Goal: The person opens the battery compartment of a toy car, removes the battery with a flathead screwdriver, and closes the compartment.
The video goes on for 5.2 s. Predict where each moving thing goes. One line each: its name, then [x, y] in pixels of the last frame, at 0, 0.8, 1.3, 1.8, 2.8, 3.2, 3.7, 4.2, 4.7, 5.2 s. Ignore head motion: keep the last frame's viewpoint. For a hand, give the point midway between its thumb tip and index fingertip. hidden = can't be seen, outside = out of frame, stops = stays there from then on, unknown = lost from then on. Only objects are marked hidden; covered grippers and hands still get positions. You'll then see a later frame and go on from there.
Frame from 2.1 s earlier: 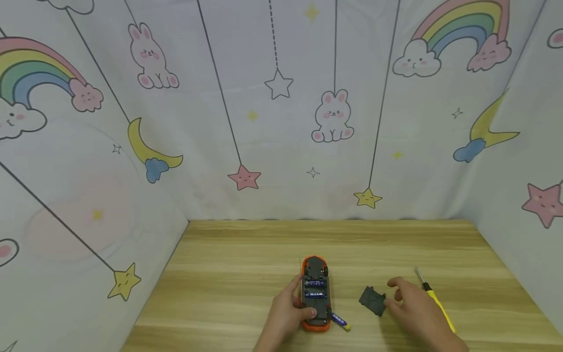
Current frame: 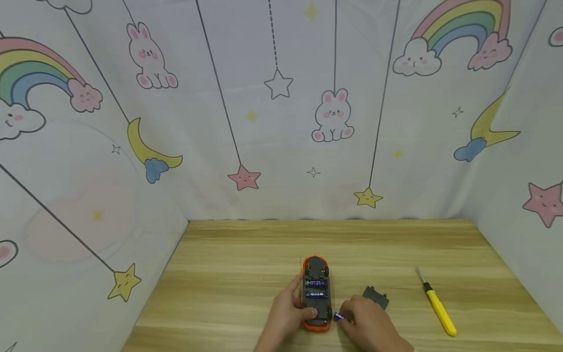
blue AA battery: [340, 318] [348, 293] [347, 283] [347, 285] [347, 287] hidden hidden hidden hidden [345, 288]
blue AA battery: [316, 293] [316, 293] [316, 293] [316, 293] [316, 293] [316, 293] [312, 296] [312, 293] [322, 283] [344, 283]
right hand: [333, 318] [341, 295] [340, 284] [340, 286] [338, 285] [322, 285] [307, 293] [306, 293] [316, 280] [337, 282]

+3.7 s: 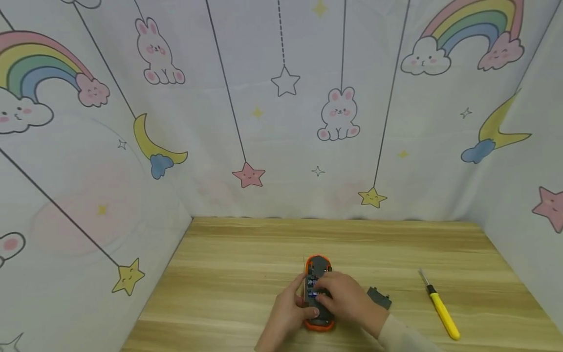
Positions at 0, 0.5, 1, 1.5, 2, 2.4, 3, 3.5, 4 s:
blue AA battery: [314, 294] [315, 292] [324, 282] [347, 283] [350, 295] [350, 296] [350, 296] hidden hidden
right hand: [310, 292] [309, 292] [319, 279] [340, 281] [343, 292] [341, 293] [343, 293] [332, 282] [311, 281]

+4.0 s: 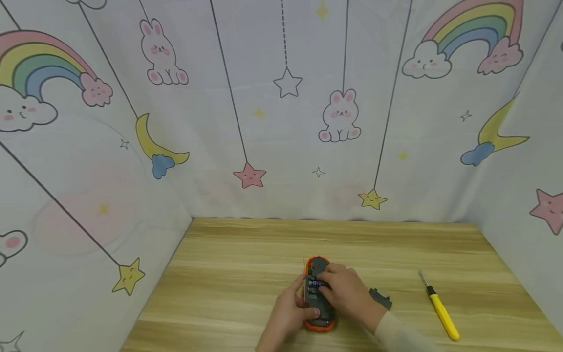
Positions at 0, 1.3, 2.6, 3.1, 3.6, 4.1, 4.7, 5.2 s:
black battery cover: [380, 299] hidden hidden [377, 301] [377, 301] [381, 300] [382, 290] [348, 286]
blue AA battery: [316, 284] [345, 285] [355, 306] stops
right hand: [312, 282] [336, 284] [349, 306] [361, 293] [368, 296] [371, 294] [373, 283] [342, 278]

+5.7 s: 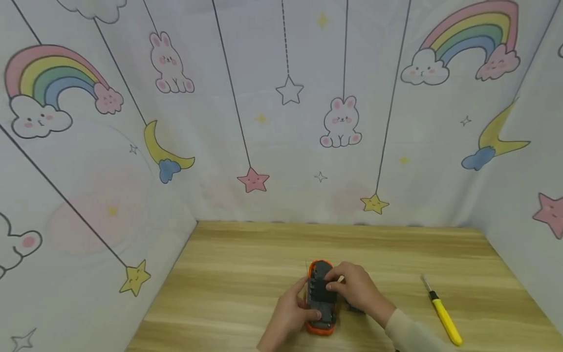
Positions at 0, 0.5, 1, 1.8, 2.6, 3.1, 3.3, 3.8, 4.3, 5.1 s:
right hand: [320, 283] [315, 282] [317, 281] [317, 281] [316, 280] [316, 281] [316, 281] [314, 285] [317, 294] [397, 285]

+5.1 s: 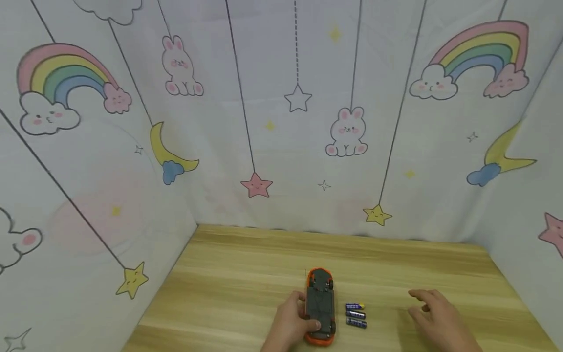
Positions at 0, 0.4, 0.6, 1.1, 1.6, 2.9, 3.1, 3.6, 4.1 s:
left hand: [309, 308] [308, 308] [308, 308] [308, 307] [308, 306] [310, 303] [313, 304] [316, 304] [306, 292]
right hand: [399, 297] [417, 305] [419, 309] [414, 312] [406, 312] [309, 294] [310, 293] [314, 291] [321, 289]

